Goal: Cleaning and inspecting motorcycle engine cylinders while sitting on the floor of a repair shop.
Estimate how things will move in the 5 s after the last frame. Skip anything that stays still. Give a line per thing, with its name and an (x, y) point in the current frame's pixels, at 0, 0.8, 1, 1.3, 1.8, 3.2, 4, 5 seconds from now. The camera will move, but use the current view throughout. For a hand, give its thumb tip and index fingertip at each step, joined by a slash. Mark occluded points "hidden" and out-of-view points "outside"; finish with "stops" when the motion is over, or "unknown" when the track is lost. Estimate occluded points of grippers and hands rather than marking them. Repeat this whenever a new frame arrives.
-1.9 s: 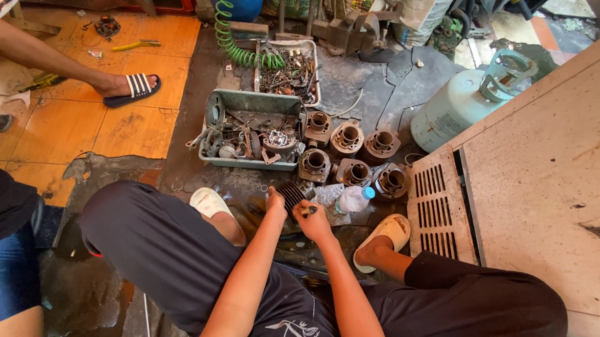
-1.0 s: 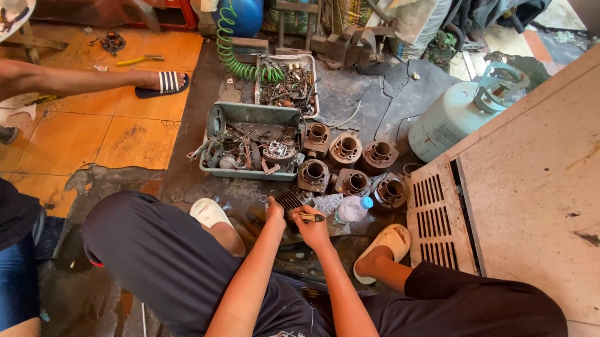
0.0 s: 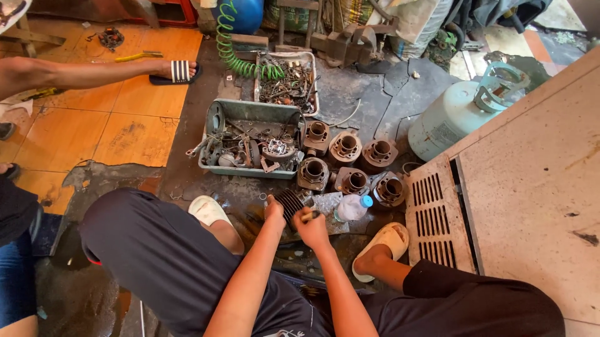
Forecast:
dark finned engine cylinder: (290, 203) (292, 211) (293, 212) (292, 214) (294, 212) (293, 217) (293, 215) (301, 207)
wooden-handled cleaning brush: (307, 216) (319, 211) (321, 214) (320, 212) (323, 221) (326, 213) stops
left hand: (270, 194)/(271, 209) (273, 191)/(273, 206) (279, 189)/(274, 207) (279, 188)/(273, 205) (277, 188)/(283, 208) (285, 194)/(278, 206) (292, 188)/(279, 200) (296, 187)/(287, 199)
right hand: (298, 215)/(299, 224) (310, 213)/(314, 219) (313, 213)/(312, 215) (314, 219)/(314, 221) (317, 216)/(317, 219) (318, 211)/(320, 213) (313, 216)/(315, 220) (321, 212)/(321, 215)

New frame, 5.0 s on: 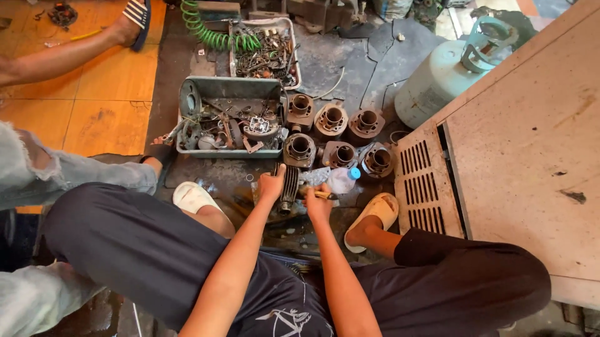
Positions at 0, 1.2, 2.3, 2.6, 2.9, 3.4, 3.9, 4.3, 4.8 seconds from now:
dark finned engine cylinder: (290, 186) (285, 183) (283, 185) (281, 190) (284, 189) (283, 186) (279, 185) stops
left hand: (283, 166)/(275, 179) (273, 164)/(270, 178) (275, 168)/(270, 179) (278, 170)/(271, 180) (278, 168)/(273, 177) (277, 162)/(272, 175) (275, 162)/(270, 173) (269, 160)/(264, 173) (270, 161)/(262, 169)

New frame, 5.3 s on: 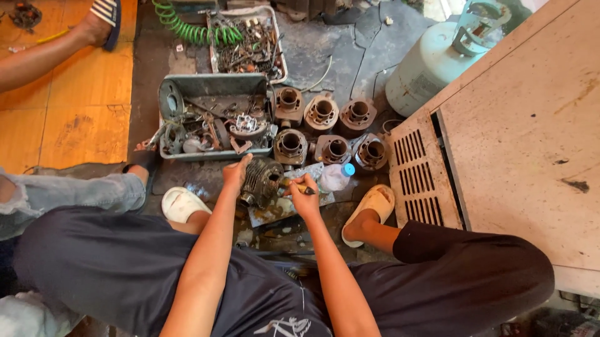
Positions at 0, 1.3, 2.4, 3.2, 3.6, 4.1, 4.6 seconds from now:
wooden-handled cleaning brush: (299, 187) (295, 186) (296, 185) (299, 184) (293, 176) (288, 185) (300, 179)
left hand: (249, 157)/(246, 169) (240, 156)/(237, 166) (243, 156)/(239, 166) (241, 158)/(233, 168) (243, 158)/(239, 167) (243, 157)/(240, 167) (240, 159)/(233, 171)
right hand: (291, 182)/(293, 184) (287, 183)/(287, 185) (293, 180)/(290, 182) (292, 183)/(293, 184) (294, 169)/(293, 177) (282, 183)/(279, 186) (296, 174)/(292, 182)

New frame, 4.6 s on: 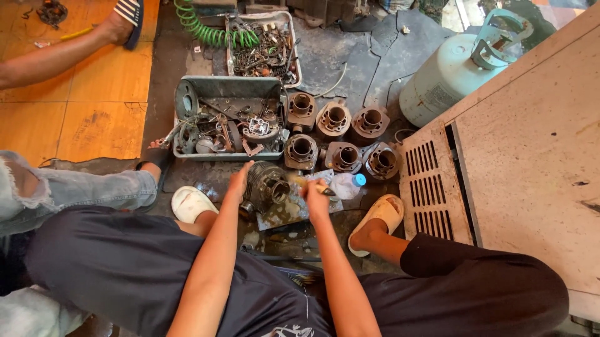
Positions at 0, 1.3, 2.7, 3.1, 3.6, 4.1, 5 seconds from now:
wooden-handled cleaning brush: (312, 185) (299, 182) (295, 184) (274, 206) (277, 209) (269, 211) (288, 210)
left hand: (253, 162)/(245, 174) (263, 166)/(255, 173) (262, 163)/(251, 173) (265, 164)/(253, 174) (261, 162)/(253, 173) (254, 164)/(245, 179) (243, 165)/(243, 176)
right hand: (309, 180)/(305, 188) (298, 177)/(297, 182) (288, 181)/(287, 183) (270, 205)/(270, 209) (269, 205)/(271, 209) (259, 214)/(264, 202) (285, 204)/(286, 206)

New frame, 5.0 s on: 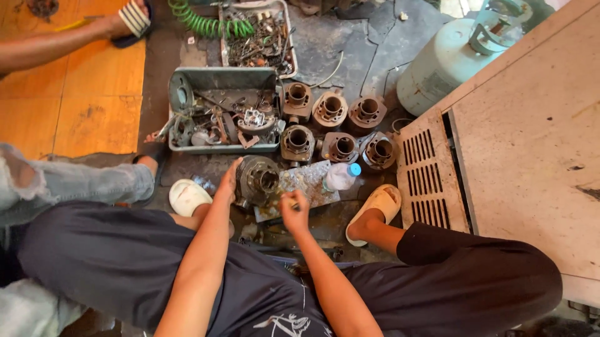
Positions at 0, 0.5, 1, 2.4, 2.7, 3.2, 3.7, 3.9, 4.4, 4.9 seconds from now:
dark finned engine cylinder: (257, 181) (256, 180) (257, 179) (264, 184) (259, 186) (270, 182) (270, 197) (272, 196) stops
wooden-handled cleaning brush: (285, 201) (286, 202) (299, 177) (290, 180) (279, 184) (276, 191) (300, 186) (297, 189) (293, 191) (306, 188)
left hand: (240, 156)/(240, 167) (236, 156)/(242, 167) (242, 157)/(240, 169) (258, 160)/(253, 168) (260, 158)/(253, 164) (270, 166)/(262, 170) (279, 172)/(266, 185) (281, 175)/(267, 185) (281, 175)/(268, 184) (287, 177)/(274, 185)
right hand: (282, 195)/(283, 197) (281, 191)/(281, 199) (296, 174)/(295, 178) (288, 175)/(289, 177) (285, 173)/(285, 183) (275, 190)/(274, 193) (298, 184)/(300, 186) (294, 186)/(295, 188) (289, 189)/(290, 191) (297, 190)/(299, 190)

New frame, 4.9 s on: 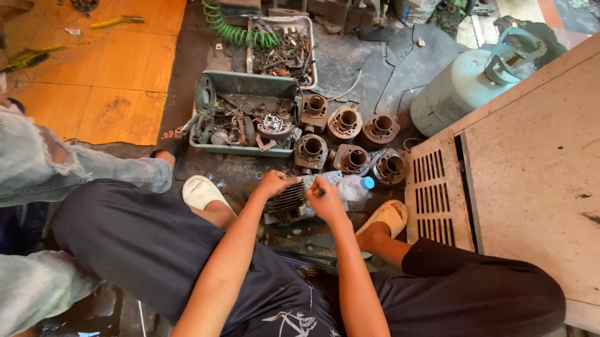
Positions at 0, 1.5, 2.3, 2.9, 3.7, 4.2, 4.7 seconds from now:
wooden-handled cleaning brush: (316, 192) (312, 196) (295, 206) (312, 194) (317, 188) (320, 189) (314, 181)
right hand: (307, 193)/(309, 193) (301, 197)/(302, 196) (286, 207)/(289, 204) (305, 190)/(306, 194) (308, 188)/(309, 188) (317, 181)/(318, 186) (314, 174)/(308, 178)

